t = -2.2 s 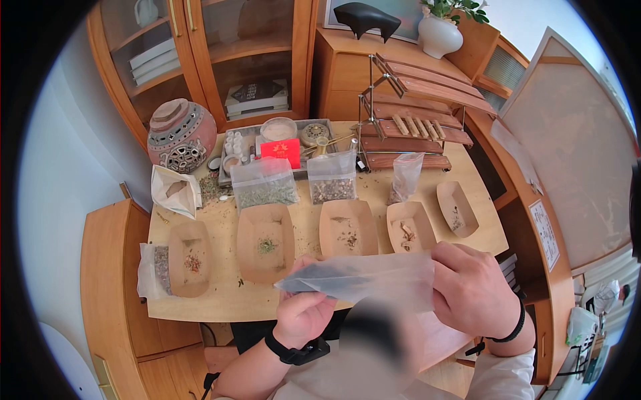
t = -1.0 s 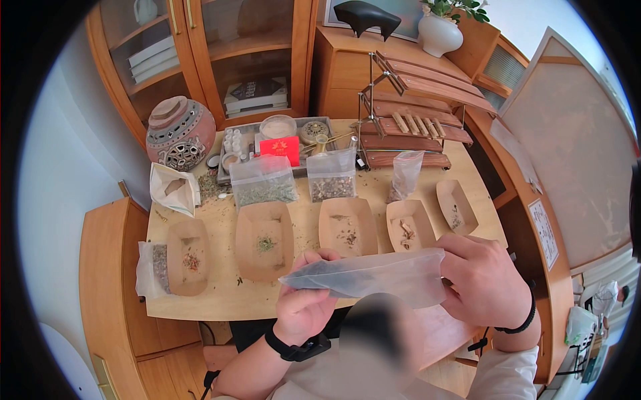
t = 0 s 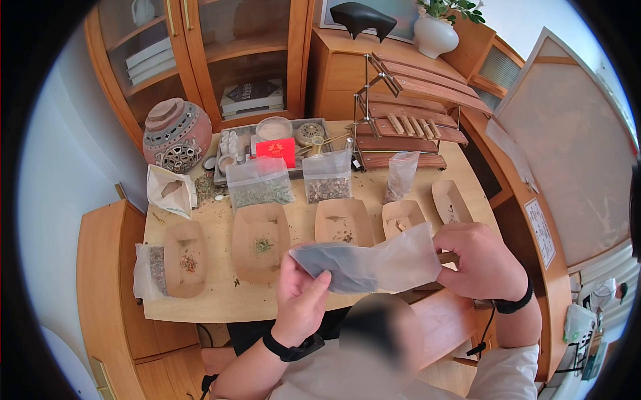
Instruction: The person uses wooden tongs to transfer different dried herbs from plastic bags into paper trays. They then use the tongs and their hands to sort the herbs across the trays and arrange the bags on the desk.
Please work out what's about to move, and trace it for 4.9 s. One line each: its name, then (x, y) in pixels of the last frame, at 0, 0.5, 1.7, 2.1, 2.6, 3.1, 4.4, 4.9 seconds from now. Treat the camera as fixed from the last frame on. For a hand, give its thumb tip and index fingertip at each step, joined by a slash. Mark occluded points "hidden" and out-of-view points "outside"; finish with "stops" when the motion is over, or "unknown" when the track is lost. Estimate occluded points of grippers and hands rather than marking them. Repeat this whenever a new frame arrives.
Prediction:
translucent plastic bag of dark herbs: (367, 264) (367, 271) (349, 256) (351, 264) (353, 269) (352, 266) (362, 266) (360, 263)
wooden tongs: (426, 257) (424, 257) (470, 217) (464, 247) (442, 258) (455, 247) (412, 262) (435, 257)
left hand: (326, 276)/(311, 243) (340, 288)/(320, 260) (319, 279)/(303, 251) (319, 281)/(305, 253) (321, 283)/(308, 256) (315, 280)/(304, 252) (326, 277)/(318, 257) (315, 278)/(315, 252)
right hand: (436, 265)/(437, 257) (440, 264)/(436, 257) (478, 221)/(478, 219) (488, 253)/(488, 245) (461, 262)/(460, 248) (478, 252)/(478, 239) (426, 273)/(428, 269) (451, 260)/(449, 253)

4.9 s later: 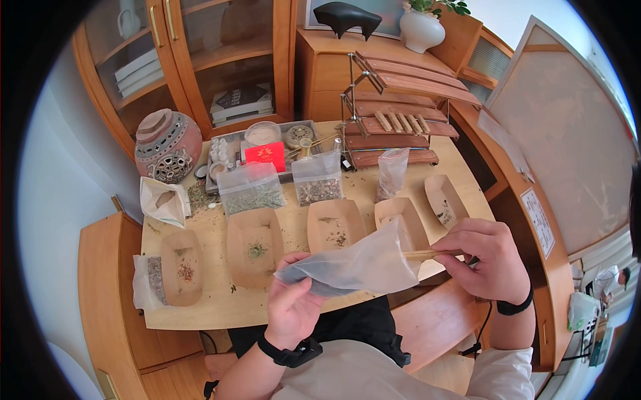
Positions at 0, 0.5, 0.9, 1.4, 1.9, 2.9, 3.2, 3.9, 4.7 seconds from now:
translucent plastic bag of dark herbs: (351, 264) (353, 265) (364, 270) (366, 271) (363, 272) (330, 255) (347, 263) (356, 276) (359, 281)
wooden tongs: (426, 255) (429, 251) (411, 262) (412, 263) (415, 260) (468, 216) (456, 233) (402, 268) (400, 269)
left hand: (306, 281)/(306, 255) (306, 279)/(310, 253) (318, 279)/(321, 260) (312, 281)/(313, 266) (299, 277)/(311, 262) (274, 264)/(291, 254) (290, 266)/(303, 259) (304, 275)/(307, 267) (309, 275)/(314, 269)
right hand: (443, 257)/(440, 250) (447, 256)/(445, 245) (429, 269)/(424, 262) (430, 266)/(429, 261) (429, 270)/(425, 263) (475, 224)/(476, 224) (473, 242)/(472, 230) (412, 274)/(413, 267) (413, 271)/(412, 267)

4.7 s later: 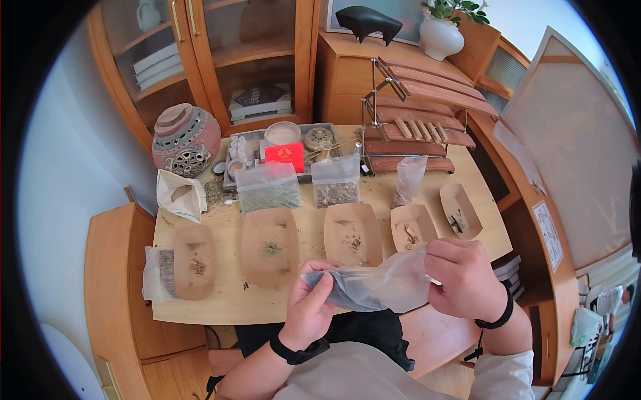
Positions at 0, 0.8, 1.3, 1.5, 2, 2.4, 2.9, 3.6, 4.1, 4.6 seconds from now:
translucent plastic bag of dark herbs: (375, 284) (341, 269) (358, 269) (372, 271) (378, 269) (445, 208) (458, 162) (450, 170) (449, 168) (443, 171)
wooden tongs: (416, 274) (483, 219) (479, 227) (419, 236) (415, 229) (479, 160) (471, 137) (459, 146) (481, 136) (477, 146)
left hand: (326, 276)/(331, 270) (289, 268)/(302, 267) (310, 267)/(323, 267) (324, 267)/(340, 266) (325, 265)/(345, 259) (339, 289)/(347, 282) (298, 305)/(301, 305) (300, 306)/(301, 305) (309, 310)/(307, 306) (231, 314)/(223, 309)
right hand: (428, 277)/(428, 273) (493, 227)/(494, 225) (467, 245)/(475, 218) (412, 288)/(420, 241) (397, 297)/(401, 238) (458, 198)/(455, 189) (463, 159)/(463, 154) (455, 160)/(458, 157) (466, 156)/(478, 142) (477, 164)/(476, 159)

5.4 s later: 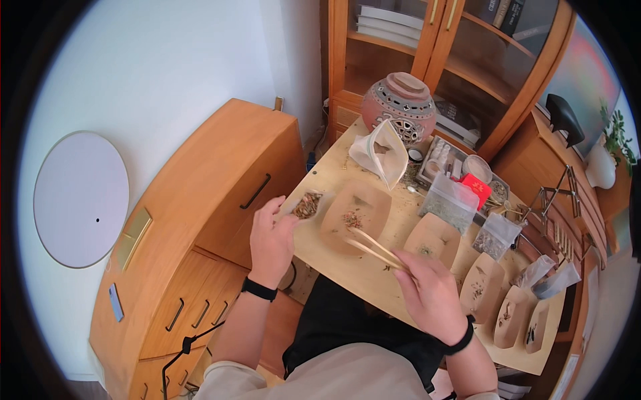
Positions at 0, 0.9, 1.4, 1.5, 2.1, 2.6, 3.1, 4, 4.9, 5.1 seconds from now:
wooden tongs: (378, 251) (324, 218) (326, 222) (325, 221) (337, 209) (375, 219) (356, 216) (328, 220) (338, 220) (334, 218)
translucent plastic bag of brown herbs: (302, 204) (313, 219) (316, 220) (315, 218) (307, 214) (310, 211) (312, 212) (319, 220) (323, 224) (323, 224)
left hand: (291, 224)/(293, 218) (301, 240)/(302, 234) (308, 237)/(306, 232) (307, 236)/(304, 232) (303, 230)/(301, 226) (300, 225)/(300, 223) (302, 228)/(302, 225) (310, 237)/(311, 235) stops
right hand: (399, 274)/(398, 255) (341, 223)/(348, 220) (347, 229)/(350, 231) (348, 230)/(351, 232) (355, 221)/(366, 222) (392, 229)/(397, 227) (378, 229)/(385, 226) (347, 231)/(351, 231) (360, 223)/(364, 222) (355, 228)/(361, 228)

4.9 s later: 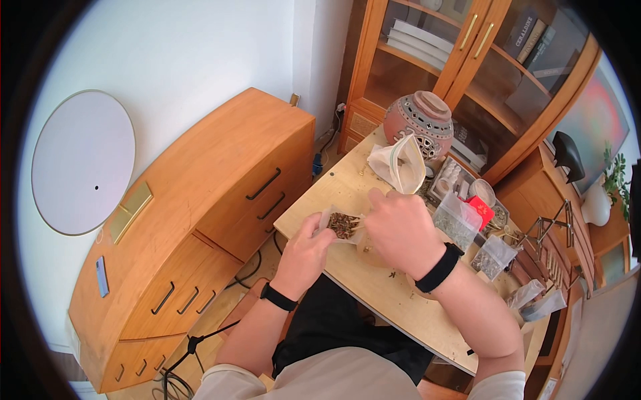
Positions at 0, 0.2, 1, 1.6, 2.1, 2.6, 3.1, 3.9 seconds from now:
wooden tongs: (361, 223) (356, 221) (354, 218) (360, 223) (370, 216) (403, 225) (409, 232) (412, 248)
translucent plastic bag of brown herbs: (342, 225) (341, 225) (340, 224) (345, 227) (346, 224) (344, 219) (340, 213) (330, 210)
left hand: (329, 240)/(332, 237) (327, 241)/(331, 238) (329, 243)/(330, 241) (336, 242)/(337, 241) (337, 239)/(337, 237) (335, 233)/(335, 232) (330, 223)/(327, 221) (315, 198)/(306, 181)
right hand: (381, 228)/(385, 228) (375, 233)/(380, 233) (373, 227)/(376, 227) (375, 230)/(379, 228) (386, 222)/(392, 225) (422, 233)/(424, 233) (419, 243)/(425, 240) (422, 264)/(428, 261)

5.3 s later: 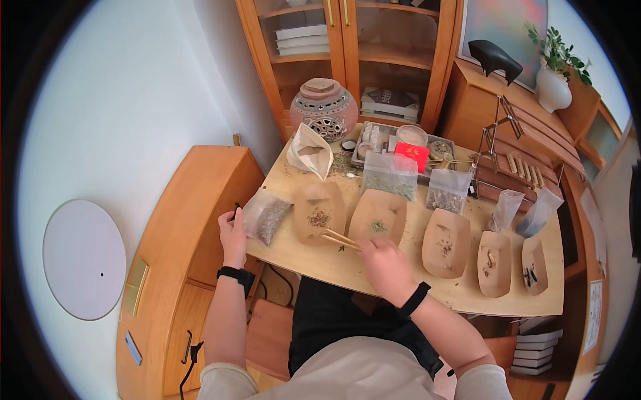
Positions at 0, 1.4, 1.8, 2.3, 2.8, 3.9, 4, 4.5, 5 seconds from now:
wooden tongs: (343, 240) (300, 231) (291, 261) (286, 263) (284, 260) (329, 251) (355, 249) (405, 270) (422, 266)
translucent plastic bag of brown herbs: (264, 216) (266, 202) (270, 187) (315, 173) stops
cream open pouch: (311, 151) (311, 151) (311, 151) (311, 151) (319, 146) (314, 132) stops
paper tray with reddish-brown herb bits: (319, 213) (320, 206) (306, 219) stops
left hand: (239, 210)/(235, 213) (249, 197)/(244, 198) (252, 188)/(247, 188) (298, 177)/(294, 175) (308, 152)/(310, 146) (298, 147)/(291, 136) (291, 162)/(282, 152) (281, 231)/(275, 236) (274, 224)/(263, 221)
right hand: (367, 254)/(365, 247) (320, 244)/(323, 240) (319, 261)/(320, 258) (314, 263)/(316, 263) (311, 260)/(309, 254) (350, 263)/(353, 253) (372, 262)/(375, 253) (412, 288)/(417, 276) (431, 286)/(434, 277)

